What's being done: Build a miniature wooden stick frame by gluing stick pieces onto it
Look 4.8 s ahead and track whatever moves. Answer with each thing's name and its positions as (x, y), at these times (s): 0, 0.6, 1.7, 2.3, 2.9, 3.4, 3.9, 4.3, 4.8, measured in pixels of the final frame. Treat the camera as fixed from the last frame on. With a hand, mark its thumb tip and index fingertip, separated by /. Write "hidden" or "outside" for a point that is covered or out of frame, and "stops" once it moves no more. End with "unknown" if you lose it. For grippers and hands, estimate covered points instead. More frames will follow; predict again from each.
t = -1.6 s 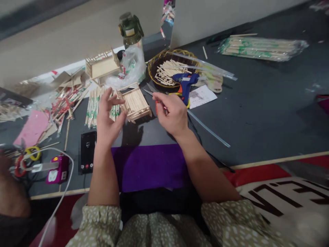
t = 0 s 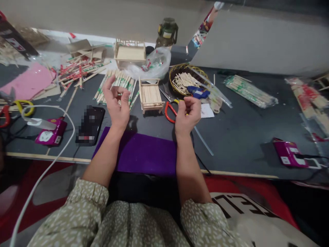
left hand: (128, 94)/(115, 77) (157, 103)/(159, 85) (156, 103)/(158, 86) (157, 105)/(159, 87) (157, 105)/(158, 87) (126, 86)/(124, 81) (117, 94)/(118, 89) (100, 93)/(99, 85) (104, 89)/(103, 86)
right hand: (183, 101)/(182, 100) (171, 103)/(172, 95) (168, 104)/(167, 96) (168, 103)/(167, 96) (168, 103)/(167, 96) (207, 98)/(199, 97) (156, 108)/(159, 89) (166, 100)/(171, 86) (136, 147)/(139, 149)

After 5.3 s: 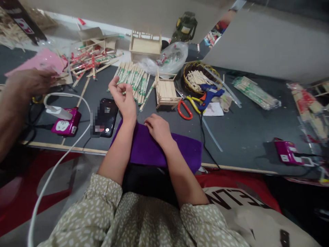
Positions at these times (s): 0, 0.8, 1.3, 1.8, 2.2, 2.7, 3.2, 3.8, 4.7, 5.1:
short wooden stick piece: hidden hidden hidden hidden hidden hidden hidden (172, 106) (165, 104) (166, 101)
left hand: (125, 79)/(117, 75) (149, 91)/(144, 82) (149, 89)/(145, 79) (153, 92)/(144, 72) (153, 92)/(149, 77) (155, 93)/(153, 80) (151, 90)/(153, 84) (173, 106)/(173, 100) (163, 99)/(174, 82) (161, 98)/(172, 90)
right hand: (146, 123)/(144, 125) (251, 38)/(234, 49) (189, 25)/(187, 32) unknown

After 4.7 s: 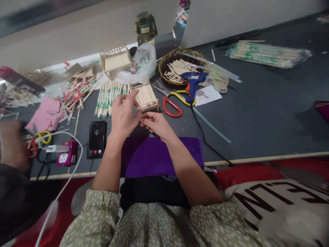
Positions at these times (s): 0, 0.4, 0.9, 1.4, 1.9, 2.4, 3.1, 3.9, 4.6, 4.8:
short wooden stick piece: (141, 115) (143, 111) (143, 111) (142, 109) (141, 110) (141, 109) stops
left hand: (138, 110)/(140, 93) (138, 109)/(144, 98) (141, 110)/(148, 100) (139, 109)/(144, 91) (138, 108)/(143, 89) (138, 108)/(145, 95) (138, 108)/(144, 91) stops
right hand: (138, 121)/(139, 121) (142, 116)/(142, 117) (143, 113)/(142, 113) (143, 114)/(142, 111) (140, 119)/(140, 119) (138, 120)/(137, 121) (143, 118)/(138, 107) (142, 118)/(139, 107) (144, 118)/(140, 115) (147, 116)/(145, 112)

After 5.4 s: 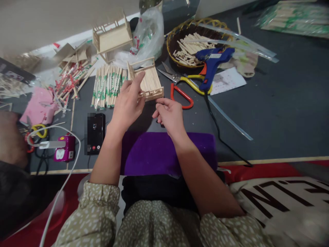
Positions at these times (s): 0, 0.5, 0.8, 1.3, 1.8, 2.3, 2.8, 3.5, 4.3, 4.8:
left hand: (145, 96)/(148, 74) (149, 93)/(155, 71) (148, 93)/(153, 69) (151, 93)/(152, 69) (147, 94)/(152, 68) (148, 93)/(151, 67) (149, 92)/(152, 66) (148, 94)/(150, 65) stops
right hand: (156, 105)/(153, 101) (160, 102)/(157, 96) (157, 100)/(153, 97) (154, 101)/(149, 95) (153, 100)/(148, 91) (153, 100)/(148, 93) (154, 99)/(150, 97) (151, 101)/(147, 91) (151, 101)/(147, 91) (190, 83)/(184, 79)

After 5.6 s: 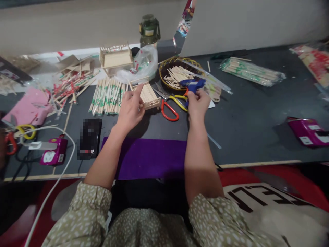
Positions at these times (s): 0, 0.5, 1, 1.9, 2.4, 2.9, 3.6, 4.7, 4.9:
blue hot glue gun: (193, 85) (184, 106) (171, 112) (163, 113) stops
right hand: (188, 89)/(190, 93) (176, 113)/(179, 110) (162, 119)/(165, 115) (158, 121)/(161, 116) (158, 122)/(162, 119) stops

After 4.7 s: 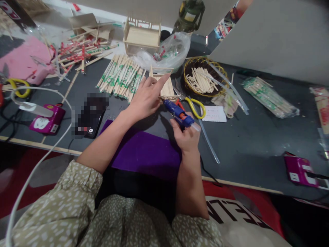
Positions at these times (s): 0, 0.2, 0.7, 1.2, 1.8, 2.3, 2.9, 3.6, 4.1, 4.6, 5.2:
miniature slatted wooden stick frame: (166, 86) (166, 87) (166, 86) (165, 86) (165, 86) (166, 85) (171, 85) stops
blue hot glue gun: (179, 113) (179, 113) (179, 114) (179, 114) (180, 115) (182, 113) (183, 109) (184, 108) stops
left hand: (156, 100)/(170, 75) (157, 100)/(171, 75) (158, 100)/(171, 75) (158, 100)/(171, 75) (158, 100)/(171, 74) (157, 100)/(170, 75) (164, 101)/(173, 72) stops
right hand: (171, 120)/(174, 117) (170, 120)/(174, 118) (171, 120)/(174, 118) (171, 120)/(175, 117) (171, 120)/(174, 118) (174, 119)/(176, 116) (174, 114)/(174, 114) stops

